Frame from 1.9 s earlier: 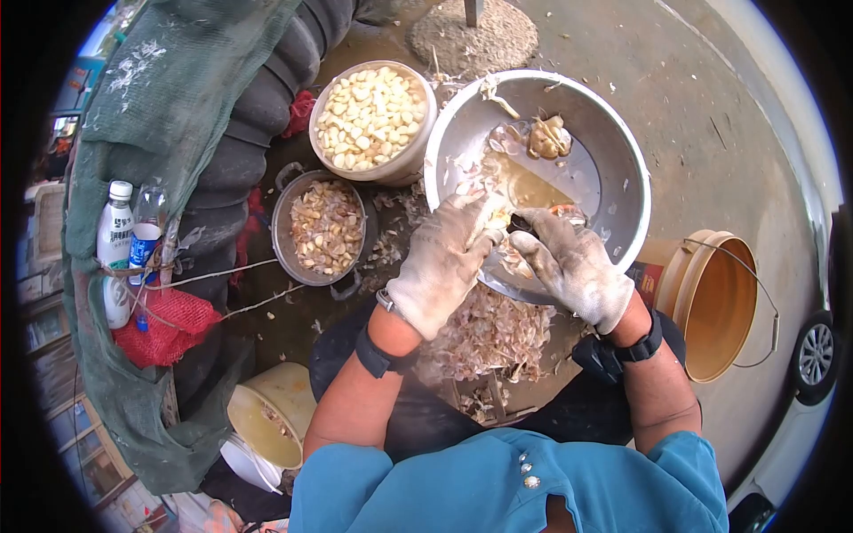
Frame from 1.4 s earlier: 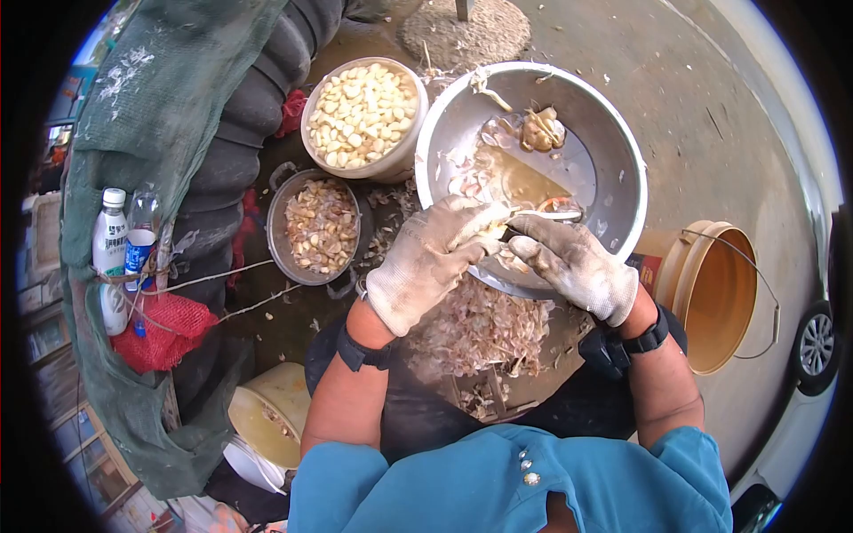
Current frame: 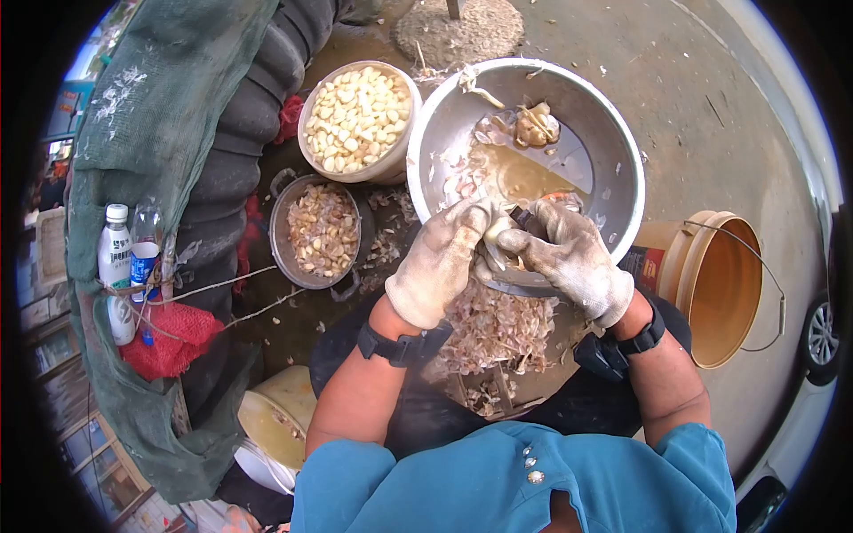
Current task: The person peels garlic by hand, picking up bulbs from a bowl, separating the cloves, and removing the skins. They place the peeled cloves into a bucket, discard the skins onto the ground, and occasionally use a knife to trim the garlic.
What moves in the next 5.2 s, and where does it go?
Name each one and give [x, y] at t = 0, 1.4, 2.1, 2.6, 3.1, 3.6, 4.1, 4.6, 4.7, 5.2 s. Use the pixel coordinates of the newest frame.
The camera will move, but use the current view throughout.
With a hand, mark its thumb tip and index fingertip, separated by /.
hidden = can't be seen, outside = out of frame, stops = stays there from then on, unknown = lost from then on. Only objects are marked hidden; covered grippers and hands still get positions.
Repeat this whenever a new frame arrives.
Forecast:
small dark knife: [521, 216] [510, 224] [480, 259] [540, 192] [538, 207] [626, 227] [693, 248] [738, 266] [726, 290] [623, 198]
pale garlic clove: [494, 229] [496, 226] [494, 226] [505, 231] [501, 232] [523, 218] [532, 225] [710, 264] [705, 295] hidden
left hand: [479, 213]/[505, 214] [488, 216]/[502, 206] [476, 199]/[499, 214] [499, 225]/[516, 221] [505, 216]/[506, 220] [502, 226]/[510, 240] [426, 195]/[451, 200] [390, 192]/[404, 189] [399, 198]/[408, 194] [411, 234]/[406, 225]
right hand: [508, 235]/[509, 219] [528, 217]/[509, 246] [510, 272]/[488, 251] [521, 202]/[523, 209] [512, 225]/[515, 236] [543, 197]/[520, 224] [552, 210]/[535, 221] [722, 263]/[713, 259] [719, 293]/[722, 286] [610, 207]/[614, 210]

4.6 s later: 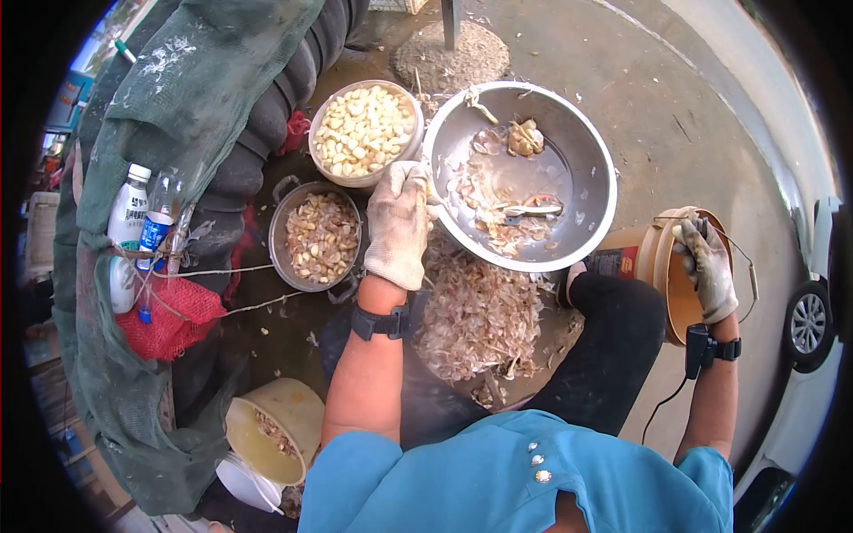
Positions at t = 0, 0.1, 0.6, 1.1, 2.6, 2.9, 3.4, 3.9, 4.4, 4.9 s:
small dark knife: [701, 229] [696, 263] [598, 184] [541, 128] [501, 175] [501, 180] [495, 188] [500, 194] [524, 179] [517, 194]
pale garlic clove: [677, 232] [679, 269] hidden hidden hidden hidden hidden hidden hidden hidden
garlic bulb: [525, 139] [525, 139] [525, 139] [523, 137] [477, 179] stops
pale garlic clove: hidden hidden hidden hidden [473, 188] [473, 188] [473, 188] [473, 188] [498, 191] [498, 185]
left hand: [418, 170]/[428, 170] [422, 178]/[429, 177] [427, 214]/[421, 209] [431, 183]/[425, 182] [442, 193]/[443, 188] [444, 193]/[443, 190] [448, 194]/[447, 191] [440, 206]/[444, 186] [472, 210]/[482, 192] [482, 186]/[495, 181]
right hand: [687, 227]/[679, 229] [690, 265]/[693, 261] [589, 190]/[592, 196] [537, 134]/[544, 129] [505, 187]/[506, 179] [505, 192]/[505, 179] [497, 206]/[498, 183] [503, 209]/[505, 193] [509, 192]/[513, 203] [531, 195]/[517, 205]

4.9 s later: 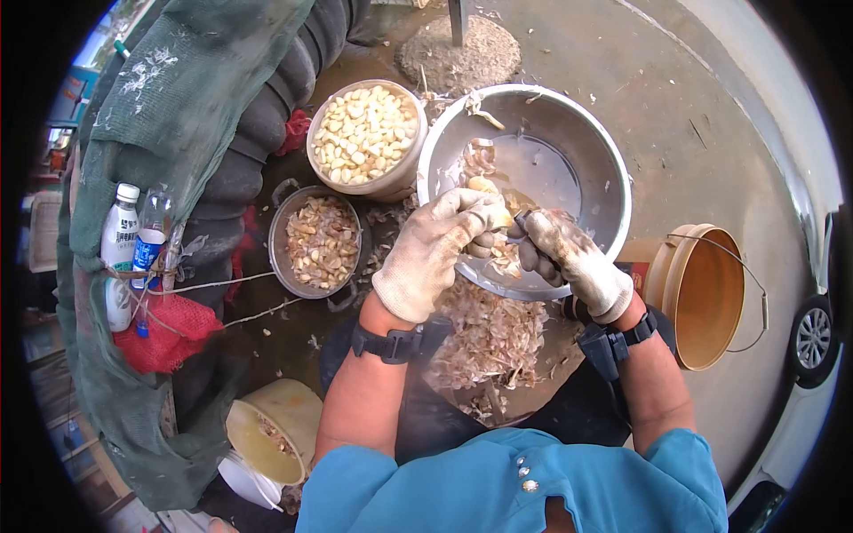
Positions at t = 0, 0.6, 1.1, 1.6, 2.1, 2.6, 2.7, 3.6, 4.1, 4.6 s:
small dark knife: [520, 221] [516, 226] [511, 234] [510, 236] [510, 228] [510, 228] [508, 226] [517, 221] stops
left hand: [480, 216]/[496, 207] [498, 220]/[504, 206] [488, 213]/[496, 211] [485, 212]/[507, 207] [475, 203]/[503, 204] [499, 213]/[516, 218] [485, 210]/[508, 213] [487, 230]/[492, 203] [493, 244]/[495, 211] [494, 229]/[499, 205]
right hand: [535, 224]/[520, 232] [525, 234]/[519, 244] [522, 244]/[507, 232] [521, 254]/[503, 245] [521, 232]/[512, 249] [521, 233]/[503, 235] [521, 235]/[500, 230] [530, 252]/[514, 231] [525, 248]/[516, 239] [539, 235]/[524, 230]

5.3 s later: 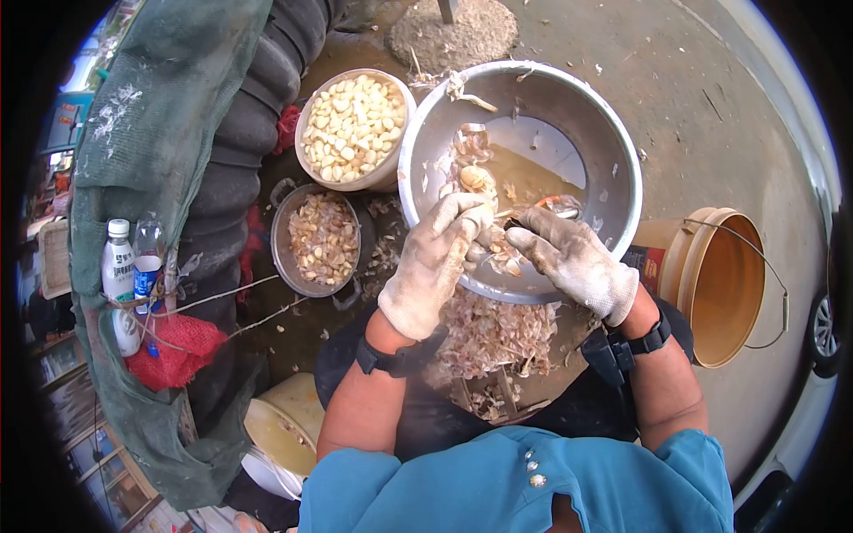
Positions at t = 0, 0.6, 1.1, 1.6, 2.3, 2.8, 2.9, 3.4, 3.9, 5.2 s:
small dark knife: [510, 224] [505, 240] [501, 247] [501, 242] [498, 252] [507, 238] [508, 235] [517, 221] [531, 212] [536, 202]
pale garlic clove: [488, 217] [489, 238] [489, 241] [486, 242] [482, 255] [484, 268] [489, 276] [501, 247] [498, 238] [512, 223]
left hand: [476, 219]/[487, 213] [482, 237]/[493, 224] [484, 231]/[496, 225] [475, 230]/[487, 225] [475, 237]/[488, 226] [494, 251]/[505, 243] [503, 255]/[517, 237] [497, 251]/[504, 227] [493, 221]/[501, 216] [470, 203]/[482, 205]
right hand: [524, 242]/[513, 230] [512, 258]/[505, 233] [514, 267]/[504, 247] [512, 261]/[502, 236] [509, 271]/[505, 253] [523, 284]/[501, 257] [523, 277]/[499, 248] [528, 233]/[520, 243] [510, 235]/[521, 239] [530, 210]/[505, 220]

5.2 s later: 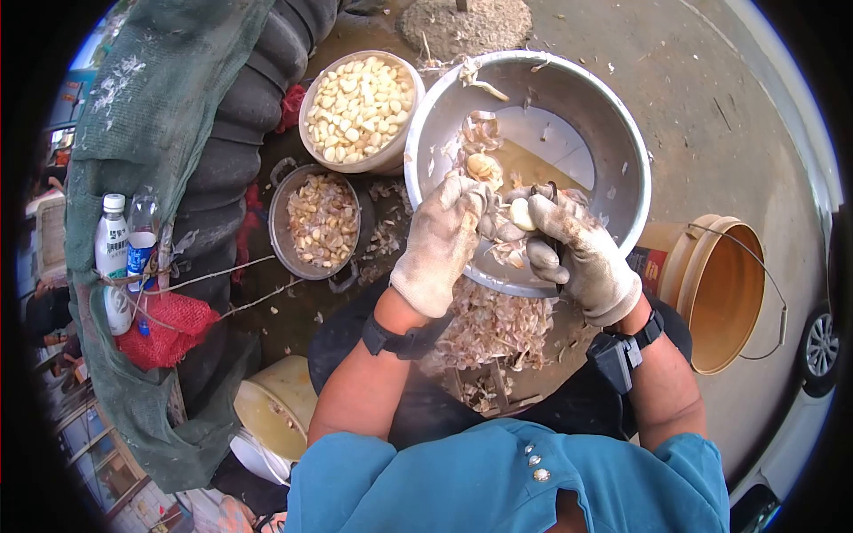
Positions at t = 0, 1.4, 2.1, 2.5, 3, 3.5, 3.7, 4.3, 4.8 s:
small dark knife: [548, 193] [556, 188] [740, 279] [589, 198] hidden hidden hidden hidden hidden
left hand: [480, 189]/[490, 193] [425, 169]/[442, 172] [380, 191]/[394, 183] [386, 195]/[387, 195] [377, 183]/[371, 187] [405, 187]/[396, 186] [409, 184]/[400, 182] [416, 186]/[408, 192] [410, 185]/[406, 182]
right hand: [542, 201]/[514, 209] [552, 201]/[535, 207] [731, 271]/[733, 268] [567, 211]/[577, 208] [459, 189]/[449, 174] [460, 188]/[449, 176] [446, 159]/[428, 170] [448, 183]/[433, 177] [455, 181]/[440, 155]

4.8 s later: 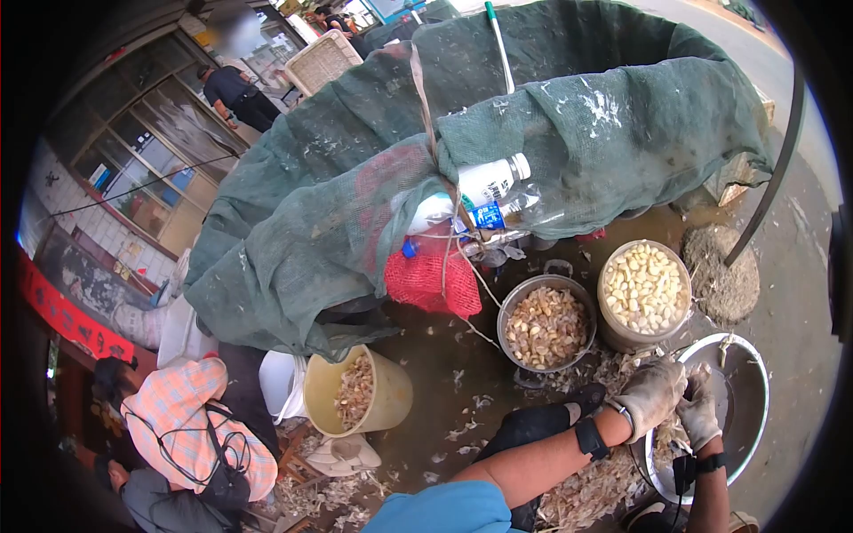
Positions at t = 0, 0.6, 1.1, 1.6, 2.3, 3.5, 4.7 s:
garlic piece with loose skin: hidden [689, 453] [646, 508] outside outside outside outside
left hand: [679, 385]/[674, 380] [662, 456]/[678, 446] [637, 514]/[650, 502] outside outside outside outside/[608, 522]
right hand: [676, 396]/[681, 374] [696, 452]/[692, 457] [664, 511]/[649, 518] outside outside outside outside

